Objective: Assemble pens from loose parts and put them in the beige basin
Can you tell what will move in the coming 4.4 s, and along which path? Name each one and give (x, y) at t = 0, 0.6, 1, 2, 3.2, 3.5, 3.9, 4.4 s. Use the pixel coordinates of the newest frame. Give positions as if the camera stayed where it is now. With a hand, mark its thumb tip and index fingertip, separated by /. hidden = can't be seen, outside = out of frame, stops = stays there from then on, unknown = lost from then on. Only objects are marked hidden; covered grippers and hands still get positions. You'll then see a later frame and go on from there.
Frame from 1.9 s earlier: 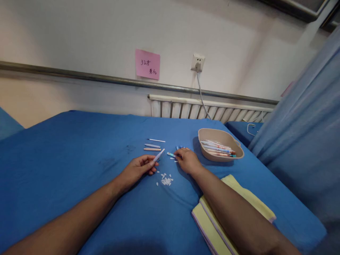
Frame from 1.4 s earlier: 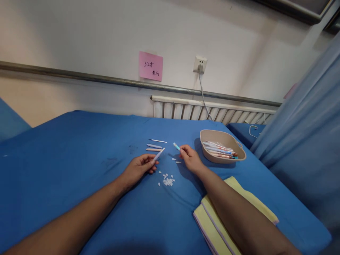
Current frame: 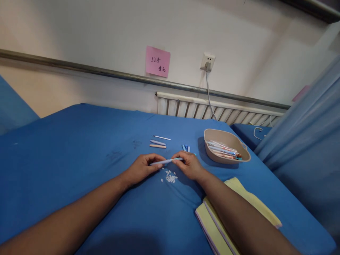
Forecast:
light blue pen barrel: (161, 162) (162, 159) (161, 161) (158, 151) (164, 160) (164, 159) (165, 160) (164, 163)
turquoise pen top section: (178, 159) (179, 157) (177, 159) (168, 143) (176, 155) (176, 153) (177, 154) (175, 156)
small turquoise pen topper: hidden hidden hidden hidden (187, 147) (187, 147) (185, 150) (180, 153)
left hand: (164, 166)/(166, 160) (163, 161)/(163, 158) (163, 164)/(163, 157) (158, 156)/(158, 154) (164, 163)/(163, 161) (163, 163)/(163, 160) (164, 164)/(164, 162) (165, 167)/(167, 165)
right hand: (174, 161)/(171, 161) (175, 159)/(172, 158) (174, 160)/(172, 159) (194, 155)/(197, 153) (185, 148)/(186, 145) (185, 148)/(186, 145) (182, 151)/(186, 148) (181, 150)/(186, 152)

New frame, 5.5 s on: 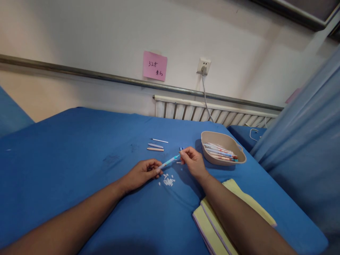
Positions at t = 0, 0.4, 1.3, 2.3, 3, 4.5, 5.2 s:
light blue pen barrel: (162, 166) (162, 166) (199, 137) hidden hidden hidden hidden
turquoise pen top section: (173, 159) (171, 160) (211, 133) (227, 148) (227, 148) hidden hidden
small turquoise pen topper: (178, 156) (176, 157) (216, 132) (234, 152) stops
thin white ink refill: (159, 140) (159, 140) (159, 140) (159, 140) (159, 140) (168, 155) (172, 154)
left hand: (163, 171)/(164, 170) (163, 170)/(164, 169) (198, 141)/(196, 139) (213, 143)/(213, 144) (162, 139)/(161, 138) (164, 154)/(162, 154) (166, 158)/(168, 155)
right hand: (181, 152)/(181, 156) (180, 153)/(180, 157) (174, 157)/(173, 158) (173, 159)/(169, 156) (181, 150)/(179, 152) (176, 158)/(175, 156) (177, 154)/(177, 152)

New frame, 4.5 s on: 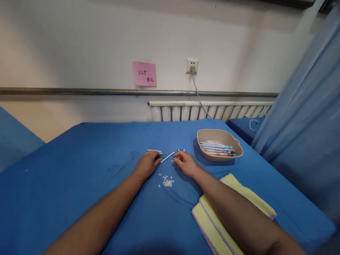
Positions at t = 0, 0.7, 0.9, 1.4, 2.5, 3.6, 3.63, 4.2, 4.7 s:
thin white ink refill: (167, 157) (170, 156) (175, 158) (177, 153) hidden hidden hidden hidden hidden
pale pink pen barrel: (152, 153) (152, 153) (152, 153) (157, 156) (169, 159) (162, 154) (162, 154) (167, 157) (166, 156)
left hand: (162, 158)/(162, 157) (164, 161)/(166, 158) (166, 162)/(168, 158) (160, 157)/(158, 157) (169, 161)/(170, 160) (163, 156)/(164, 155) (163, 156)/(164, 155) (167, 160)/(166, 158) (166, 158)/(166, 157)
right hand: (174, 160)/(173, 158) (174, 157)/(175, 154) (173, 156)/(174, 159) (180, 149)/(180, 152) (184, 148)/(177, 153) (187, 159)/(188, 157) (188, 158)/(189, 157) (181, 150)/(179, 152) (188, 157)/(188, 159)

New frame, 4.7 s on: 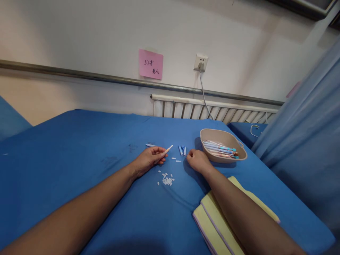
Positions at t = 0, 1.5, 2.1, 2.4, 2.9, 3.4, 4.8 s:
pale pink pen barrel: (165, 152) (167, 153) (170, 156) (170, 158) (169, 158) (170, 157) (161, 153)
periwinkle pen top section: (185, 151) (183, 149) (184, 145) (180, 151) (180, 153) (181, 152) (170, 145)
left hand: (167, 154)/(166, 153) (169, 156)/(168, 155) (171, 159)/(171, 158) (172, 160)/(172, 159) (173, 162)/(172, 158) (171, 155)/(172, 157) (167, 154)/(164, 153)
right hand: (189, 155)/(189, 158) (185, 152)/(185, 146) (180, 150)/(180, 149) (176, 156)/(178, 154) (174, 157)/(177, 155) (175, 157)/(178, 154) (185, 153)/(185, 153)

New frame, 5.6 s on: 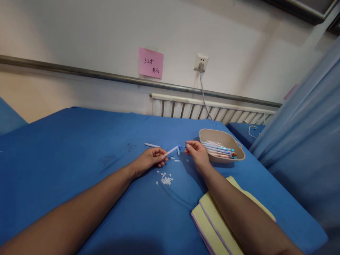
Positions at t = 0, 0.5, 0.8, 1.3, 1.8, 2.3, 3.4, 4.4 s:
pale pink pen barrel: (165, 156) (167, 155) (172, 159) (164, 151) (164, 153) (165, 153) stops
periwinkle pen top section: (173, 149) (175, 150) (182, 159) (171, 144) (171, 144) (173, 148) stops
small white plunger rod: (177, 161) (177, 161) (176, 158) (174, 153) (173, 155) (182, 146) hidden (182, 147)
left hand: (168, 157)/(167, 156) (175, 160)/(173, 159) (176, 162)/(174, 164) (172, 154)/(168, 155) (174, 155)/(170, 155) (170, 152)/(168, 159) stops
right hand: (187, 145)/(187, 143) (184, 147)/(185, 148) (182, 149)/(183, 149) (179, 150)/(181, 150) (174, 154)/(176, 156) (185, 146)/(185, 148) (183, 149)/(181, 150) (185, 146)/(184, 144)

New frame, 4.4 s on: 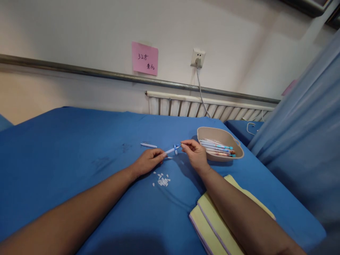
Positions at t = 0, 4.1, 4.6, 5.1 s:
right hand: (182, 145)/(181, 143) (176, 147)/(177, 150) (180, 147)/(180, 148) (181, 148)/(179, 146)

